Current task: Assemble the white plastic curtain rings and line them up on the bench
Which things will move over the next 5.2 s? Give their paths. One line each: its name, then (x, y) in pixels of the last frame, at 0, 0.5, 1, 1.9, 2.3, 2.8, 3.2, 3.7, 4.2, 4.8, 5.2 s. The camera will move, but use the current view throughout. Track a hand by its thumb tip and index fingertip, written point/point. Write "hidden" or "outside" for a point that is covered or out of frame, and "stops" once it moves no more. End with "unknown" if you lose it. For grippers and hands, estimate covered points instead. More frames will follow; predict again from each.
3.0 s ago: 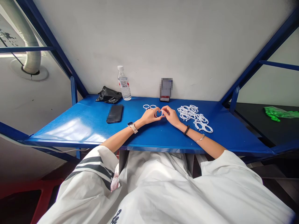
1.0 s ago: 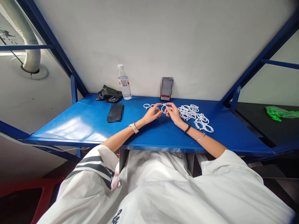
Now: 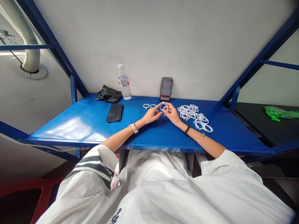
left hand: (163, 113)/(163, 102) (162, 113)/(163, 103) (160, 106)/(162, 104) (162, 107)/(158, 108) (162, 107)/(158, 108) (161, 108)/(159, 109) (161, 108)/(158, 110) (161, 108)/(158, 110) (162, 108)/(160, 110) stops
right hand: (162, 109)/(162, 103) (160, 111)/(162, 103) (160, 112)/(161, 105) (159, 114)/(160, 109) (159, 113)/(159, 109) (159, 113)/(160, 108) (159, 114)/(159, 109) (160, 111)/(159, 109) (161, 109)/(160, 112) (164, 107)/(163, 108) (163, 108)/(162, 109)

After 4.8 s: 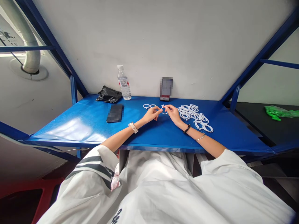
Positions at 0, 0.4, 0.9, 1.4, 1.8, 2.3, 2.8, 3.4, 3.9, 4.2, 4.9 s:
white plastic curtain ring: (164, 110) (161, 111) (161, 112) (161, 113) (162, 113) (161, 115) (160, 116) (160, 115) (160, 114) (160, 114) (160, 112)
left hand: (164, 110)/(161, 112) (163, 108)/(160, 112) (162, 110)/(158, 116) (162, 110)/(158, 116) (162, 111)/(159, 116) (162, 115)/(158, 117) (163, 118)/(157, 118) (163, 117)/(157, 118) (163, 117)/(156, 118) (163, 117)/(156, 118) (162, 109)/(158, 113)
right hand: (164, 107)/(163, 108) (163, 108)/(162, 109) (163, 110)/(163, 116) (162, 110)/(162, 116) (163, 111)/(164, 115) (162, 114)/(163, 116) (161, 117)/(162, 119) (160, 117)/(162, 118) (160, 117)/(162, 118) (160, 117)/(162, 118) (161, 111)/(159, 108)

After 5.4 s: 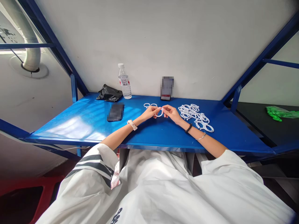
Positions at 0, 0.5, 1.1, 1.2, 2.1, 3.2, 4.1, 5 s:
white plastic curtain ring: (159, 113) (160, 111) (160, 112) (160, 112) (159, 109) (160, 106) stops
left hand: (162, 107)/(157, 114) (165, 113)/(161, 113) (166, 114)/(161, 115) (165, 113)/(160, 114) (163, 111)/(161, 104) (148, 107)/(151, 104) (150, 109)/(152, 104) (145, 100)/(149, 99)
right hand: (162, 109)/(161, 109) (163, 108)/(163, 109) (163, 108)/(165, 111) (163, 108)/(165, 111) (161, 111)/(164, 112) (160, 109)/(159, 108) (160, 109)/(159, 108) (178, 100)/(178, 102)

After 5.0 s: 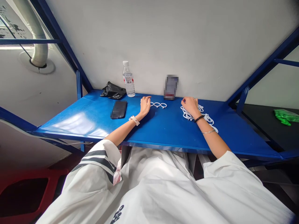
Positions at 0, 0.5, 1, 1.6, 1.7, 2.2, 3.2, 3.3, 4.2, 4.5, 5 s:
white plastic curtain ring: hidden hidden (187, 103) (168, 106) (166, 107) (164, 107) (166, 104) (166, 104) (162, 107) stops
left hand: (148, 98)/(152, 98) (149, 99)/(153, 99) (168, 121)/(174, 115) (169, 123)/(174, 117) (169, 123)/(174, 117) (170, 123)/(173, 116) (169, 117)/(171, 115) (168, 113)/(168, 115) (164, 103)/(161, 108) stops
right hand: (182, 100)/(181, 102) (182, 108)/(188, 109) (185, 103)/(188, 106) (167, 104)/(169, 107) (166, 106)/(168, 108) (166, 110)/(166, 110) (167, 108)/(166, 108) (167, 108)/(167, 108) (166, 107)/(164, 108) (163, 110)/(163, 109) (165, 108)/(163, 108)

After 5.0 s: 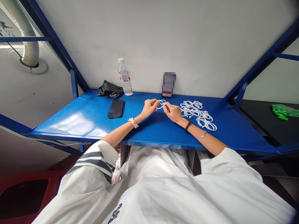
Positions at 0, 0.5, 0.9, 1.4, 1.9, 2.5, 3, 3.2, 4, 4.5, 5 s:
white plastic curtain ring: (160, 105) (160, 105) (158, 111) (159, 115) stops
left hand: (161, 100)/(158, 107) (161, 101)/(158, 108) (149, 98)/(151, 100) (147, 103)/(149, 102) (147, 104)/(150, 102) (149, 103)/(150, 101) (153, 104)/(154, 104) (153, 104)/(154, 104) (151, 104)/(151, 101) stops
right hand: (163, 106)/(161, 106) (164, 106)/(163, 107) (163, 111)/(164, 113) (164, 106)/(162, 103) (158, 104)/(156, 103) (156, 104)/(155, 104) (160, 104)/(158, 103) (160, 104)/(158, 104) (157, 105)/(155, 103) (157, 105)/(154, 104) (158, 103)/(156, 102)

